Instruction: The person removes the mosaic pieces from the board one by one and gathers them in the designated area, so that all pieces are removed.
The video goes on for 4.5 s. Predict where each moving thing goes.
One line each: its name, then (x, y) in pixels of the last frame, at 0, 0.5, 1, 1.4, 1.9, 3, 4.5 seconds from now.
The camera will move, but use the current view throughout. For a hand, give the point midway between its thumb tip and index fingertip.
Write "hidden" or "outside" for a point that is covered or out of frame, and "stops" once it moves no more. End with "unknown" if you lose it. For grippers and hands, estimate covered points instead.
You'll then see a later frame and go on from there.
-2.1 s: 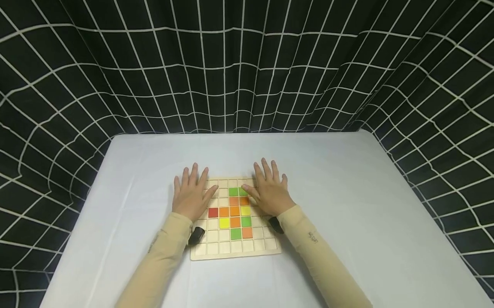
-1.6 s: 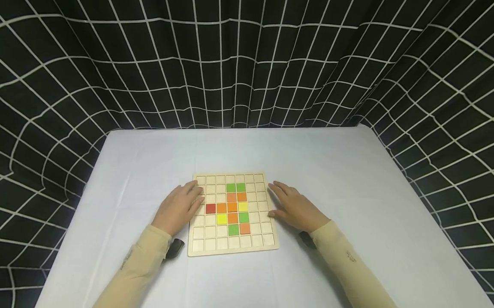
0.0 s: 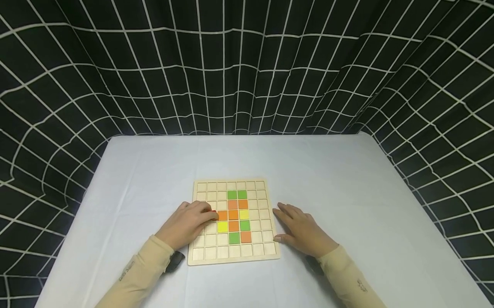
red square tile: (213, 215) (197, 204) (183, 193) stops
green square tile: (232, 195) (232, 195) (232, 195) (232, 195) (232, 195) (235, 196) (175, 186)
left hand: (221, 221) (205, 205) (190, 193) (190, 194) (197, 189) (242, 196) (182, 187)

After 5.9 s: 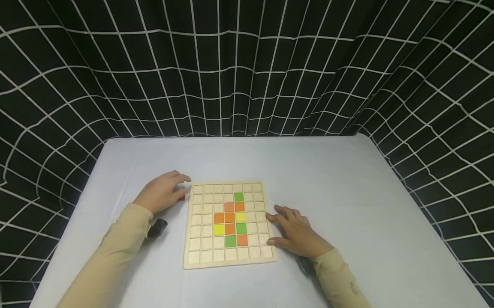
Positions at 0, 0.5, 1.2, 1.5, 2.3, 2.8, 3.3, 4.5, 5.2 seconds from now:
green square tile: (239, 197) (239, 197) (239, 198) (238, 199) (239, 198) (194, 186) (152, 191) hidden (150, 197)
left hand: (194, 187) (237, 193) (247, 199) (247, 200) (247, 198) (204, 186) (159, 192) (192, 195) (227, 220)

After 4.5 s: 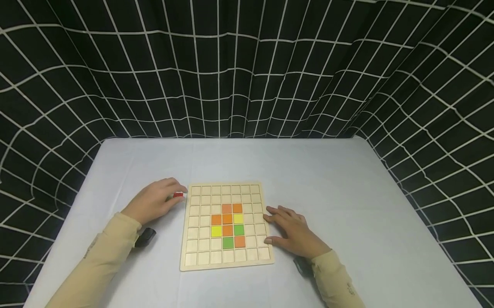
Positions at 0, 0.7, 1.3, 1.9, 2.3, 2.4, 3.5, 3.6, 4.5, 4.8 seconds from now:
orange square tile: (216, 220) (217, 221) (217, 221) (212, 213) (178, 197) (166, 193) (131, 199) stops
left hand: (190, 196) (225, 221) (225, 224) (219, 216) (185, 199) (175, 196) (137, 200) (136, 200) (214, 224) (224, 233)

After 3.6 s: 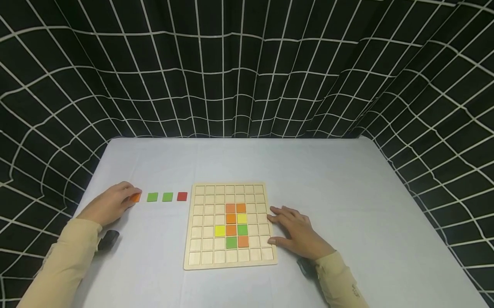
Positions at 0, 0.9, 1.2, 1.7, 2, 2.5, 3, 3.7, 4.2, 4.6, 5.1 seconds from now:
yellow square tile: (220, 231) (220, 231) (222, 232) (223, 233) (222, 233) (222, 233) (222, 232) (222, 232) (211, 224) (185, 212) (183, 212)
left hand: (142, 199) (218, 223) (227, 233) (228, 233) (229, 236) (228, 236) (229, 234) (228, 234) (217, 225) (192, 215) (187, 214)

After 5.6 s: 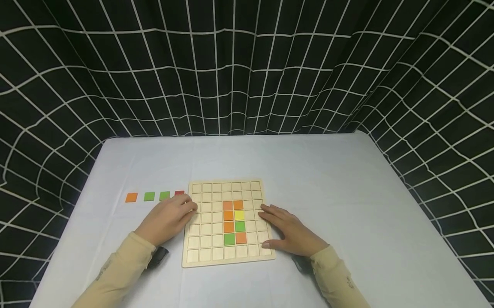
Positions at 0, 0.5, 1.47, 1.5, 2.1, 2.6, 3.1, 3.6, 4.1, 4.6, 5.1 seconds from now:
salmon orange square tile: (228, 205) (230, 207) (230, 207) (230, 207) (198, 207) (170, 206) (164, 210) stops
left hand: (200, 212) (234, 208) (237, 210) (237, 210) (211, 202) (178, 207) (171, 212) (170, 213) (208, 204) (244, 206) (248, 206)

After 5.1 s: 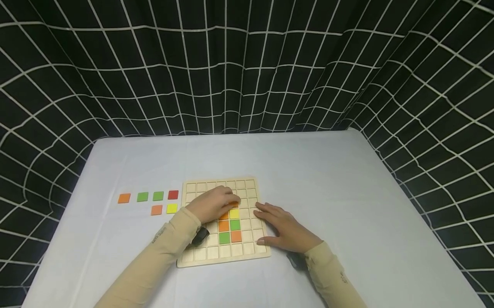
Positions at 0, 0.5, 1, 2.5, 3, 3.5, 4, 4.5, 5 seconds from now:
orange square tile: (234, 204) (233, 206) (231, 203) (141, 210) stops
left hand: (242, 205) (242, 207) (239, 204) (146, 213) (173, 205) (229, 213) (233, 216) stops

